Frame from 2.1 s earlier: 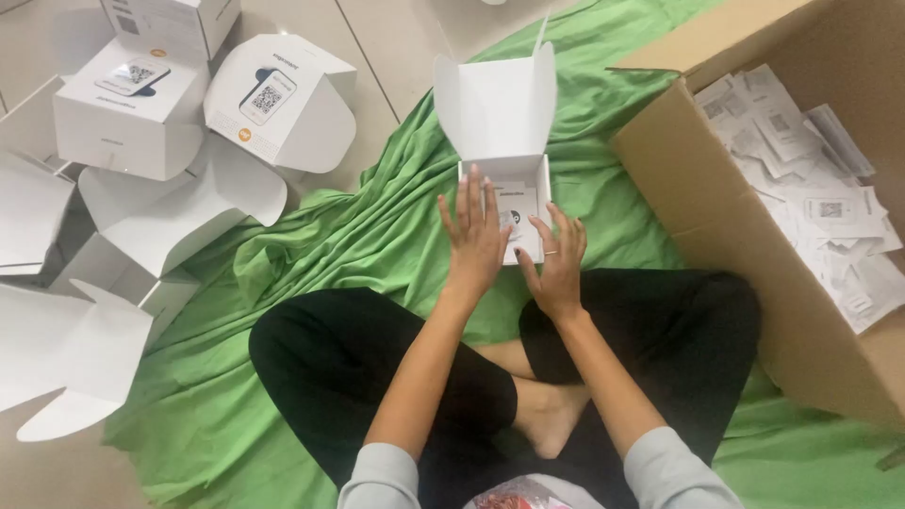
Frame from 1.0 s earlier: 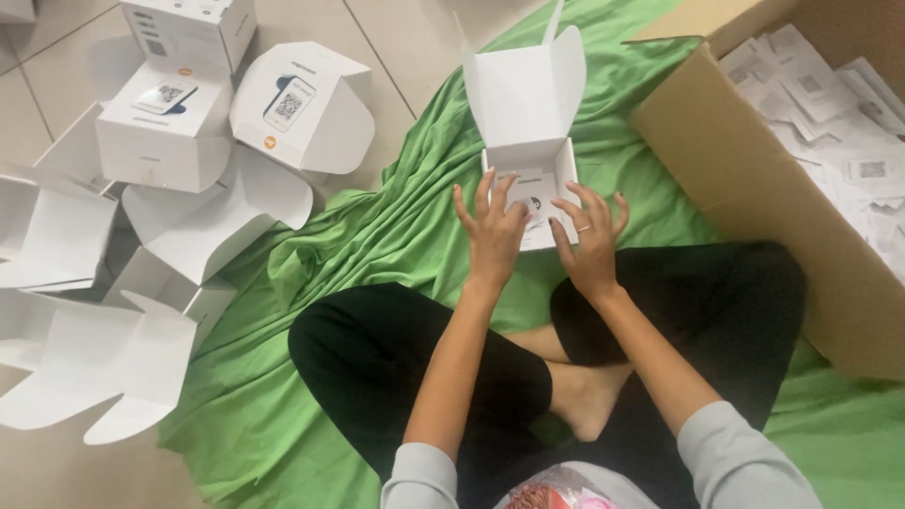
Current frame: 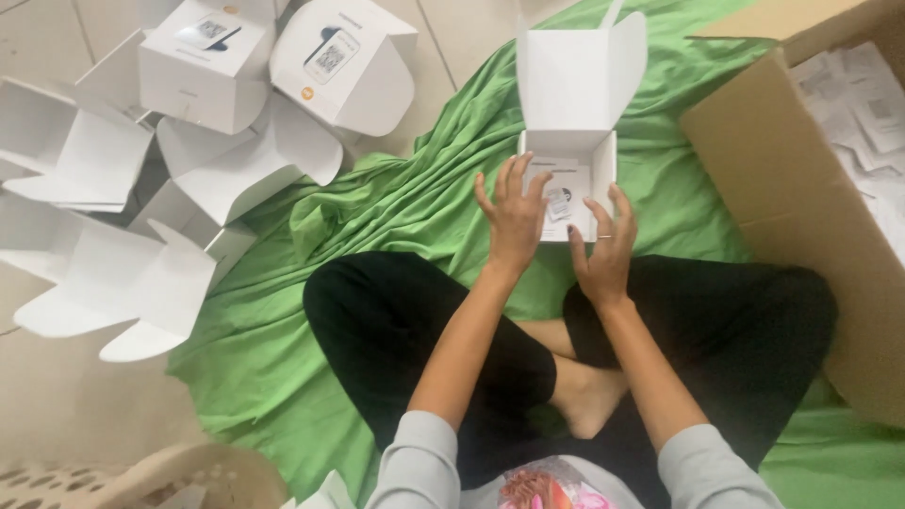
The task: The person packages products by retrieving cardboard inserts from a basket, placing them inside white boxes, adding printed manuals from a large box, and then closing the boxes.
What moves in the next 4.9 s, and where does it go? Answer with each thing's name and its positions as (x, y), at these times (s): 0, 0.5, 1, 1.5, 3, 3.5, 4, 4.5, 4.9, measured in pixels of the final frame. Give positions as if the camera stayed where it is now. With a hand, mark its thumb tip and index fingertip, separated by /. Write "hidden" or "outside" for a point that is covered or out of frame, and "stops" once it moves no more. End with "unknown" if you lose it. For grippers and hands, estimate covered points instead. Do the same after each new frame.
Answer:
folded white cardboard insert with slot: hidden hidden (188, 475) outside (587, 164) (596, 164) (598, 158) (587, 167) (580, 162)
left hand: (549, 201)/(546, 177) (358, 260)/(323, 244) (224, 460)/(184, 463) (169, 478)/(123, 496) (548, 185)/(543, 169) (572, 193)/(547, 163) (571, 201)/(566, 182) (572, 203)/(560, 205) (570, 207)/(549, 217)
right hand: (573, 227)/(591, 201) (406, 251)/(410, 213) outside/(244, 508) (301, 496)/(274, 485) (591, 217)/(602, 185) (602, 219)/(616, 191) (622, 205)/(631, 183) (607, 203)/(610, 199) (590, 206)/(595, 207)

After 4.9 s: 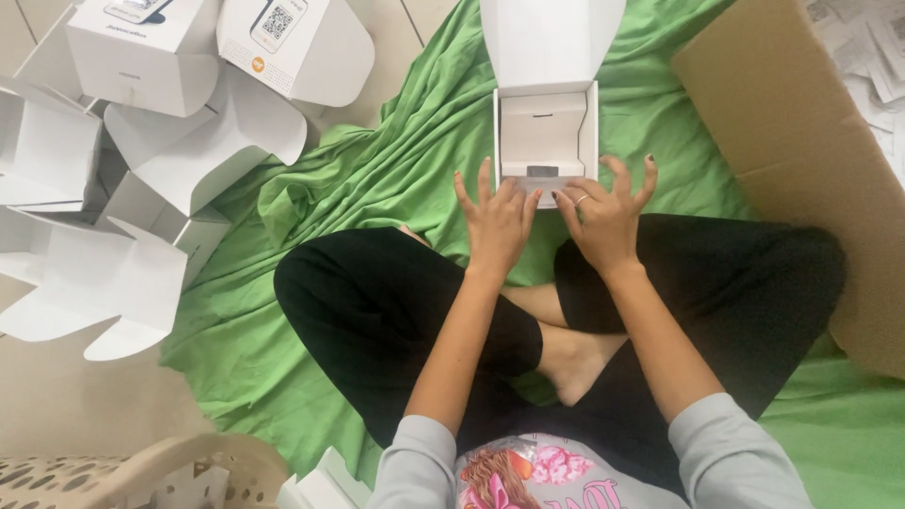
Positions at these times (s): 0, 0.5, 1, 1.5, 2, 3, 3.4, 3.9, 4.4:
white cardboard insert with round hole: hidden hidden hidden hidden hidden outside outside outside (625, 96)
left hand: (537, 194)/(519, 204) (542, 190)/(519, 183) (531, 189)/(520, 161) (301, 436)/(262, 440) outside outside outside outside (486, 107)/(498, 87)
right hand: (557, 193)/(565, 192) (550, 198)/(557, 188) (546, 194)/(542, 185) (285, 423)/(268, 431) outside outside (366, 498)/outside (318, 497)/(244, 449) (676, 116)/(680, 73)

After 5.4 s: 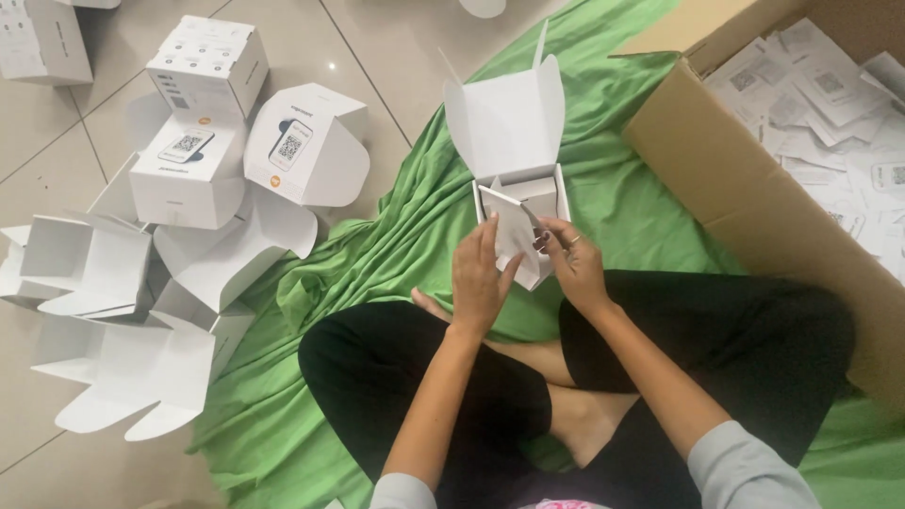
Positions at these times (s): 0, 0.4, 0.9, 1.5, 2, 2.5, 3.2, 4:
white cardboard insert with round hole: (515, 233) (512, 245) (514, 224) (509, 217) (509, 224) (510, 221) (509, 224) (511, 200)
left hand: (522, 257)/(493, 213) (497, 243)/(468, 215) (472, 236)/(470, 241) (475, 243)/(455, 216) (478, 247)/(454, 214) (482, 242)/(463, 206) (498, 255)/(466, 213) (474, 235)/(466, 195)
right hand: (549, 235)/(544, 218) (545, 235)/(537, 216) (539, 246)/(582, 197) (557, 239)/(565, 204) (551, 239)/(561, 209) (547, 237)/(556, 207) (545, 236)/(549, 214) (546, 233)/(561, 200)

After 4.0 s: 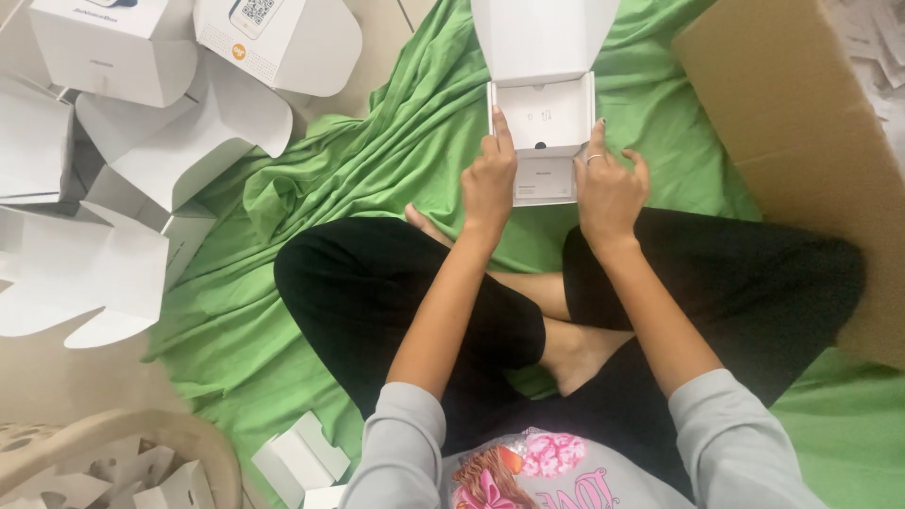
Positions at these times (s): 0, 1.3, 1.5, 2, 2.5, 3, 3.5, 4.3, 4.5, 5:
white product box with QR print: (542, 130) (545, 116) (543, 116) (540, 114) (548, 115) stops
left hand: (492, 157)/(490, 108) (506, 147)/(491, 112) (504, 148)/(491, 112) (503, 135)/(484, 147) (500, 143)/(487, 115) (500, 148)/(494, 126) (498, 146)/(492, 122) (504, 145)/(487, 106) (514, 144)/(486, 102) (502, 169)/(490, 121)
right hand: (576, 160)/(601, 121) (587, 13)/outside (600, 3)/(605, 5) (599, 128)/(598, 122) (597, 151)/(603, 128) (604, 145)/(599, 147) (603, 142)/(598, 141) (600, 140)/(601, 120) (598, 153)/(618, 123) (599, 160)/(610, 125)

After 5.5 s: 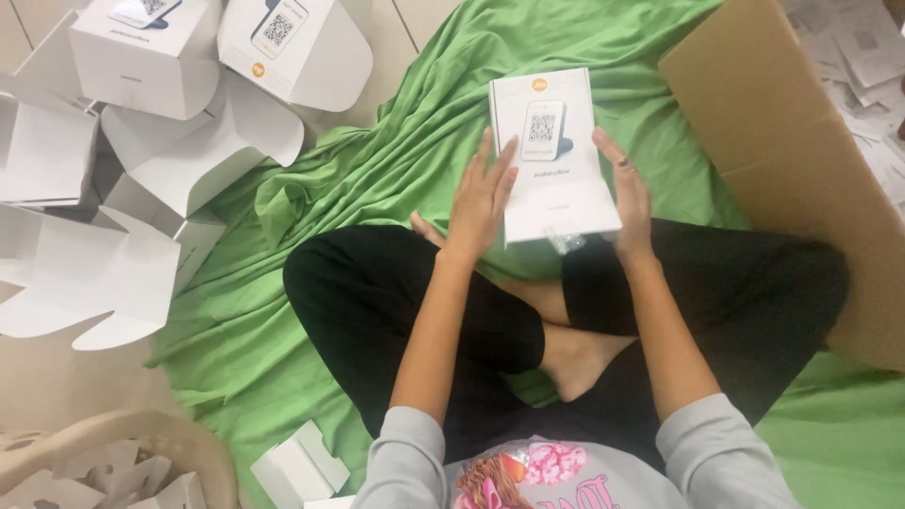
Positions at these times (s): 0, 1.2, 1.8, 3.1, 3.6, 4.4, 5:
white product box with QR print: (549, 156) (538, 238) outside stops
white product box with QR print: (293, 42) (293, 42) (293, 42) (276, 29) (214, 36) (553, 151) (567, 176)
left hand: (516, 174)/(523, 141) (514, 312)/(466, 222) outside (340, 118)/(287, 97) (225, 109)/(251, 99) (510, 207)/(492, 132) (494, 148)/(494, 105)
right hand: (629, 164)/(594, 145) (593, 288)/(586, 262) outside (356, 48)/(362, 50) (270, 173)/(249, 138) (610, 166)/(624, 131) outside

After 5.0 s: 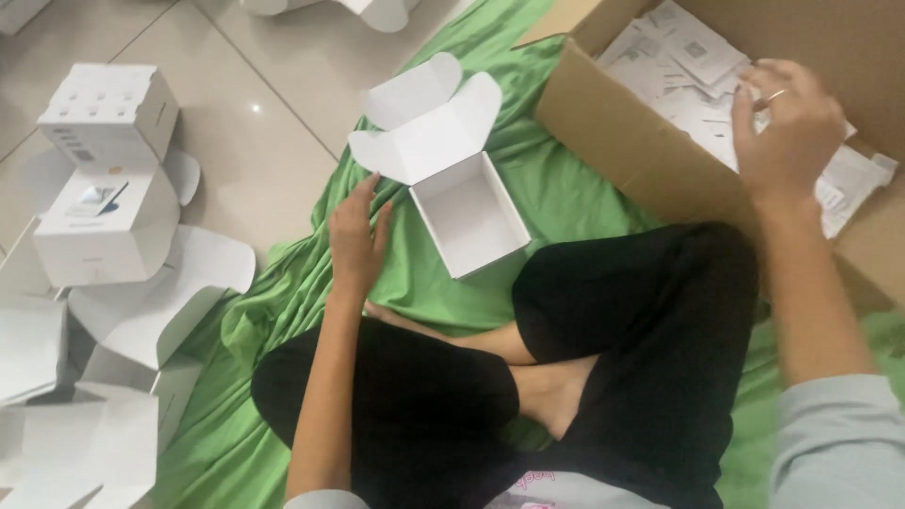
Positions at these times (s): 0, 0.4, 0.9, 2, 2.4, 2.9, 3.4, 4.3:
white manual with round Jio logo: hidden hidden (661, 138) (686, 130) (669, 119) (646, 105) (658, 93) (642, 98)
white leaflet with QR code: hidden (715, 167) (715, 167) (715, 167) (685, 194) (759, 118) (774, 74) (725, 94)
left hand: (392, 204)/(378, 174) (702, 104)/(710, 75) (657, 170)/(657, 164) (668, 124)/(661, 108) (652, 117)/(645, 105) (632, 108)/(620, 94) (649, 97)/(642, 88) (655, 109)/(642, 94)
right hand: (746, 103)/(738, 89) (703, 195)/(721, 176) (672, 164)/(684, 133) (730, 122)/(718, 124) (657, 209)/(670, 187) (746, 123)/(736, 110) (724, 105)/(735, 81) (763, 169)/(792, 157)

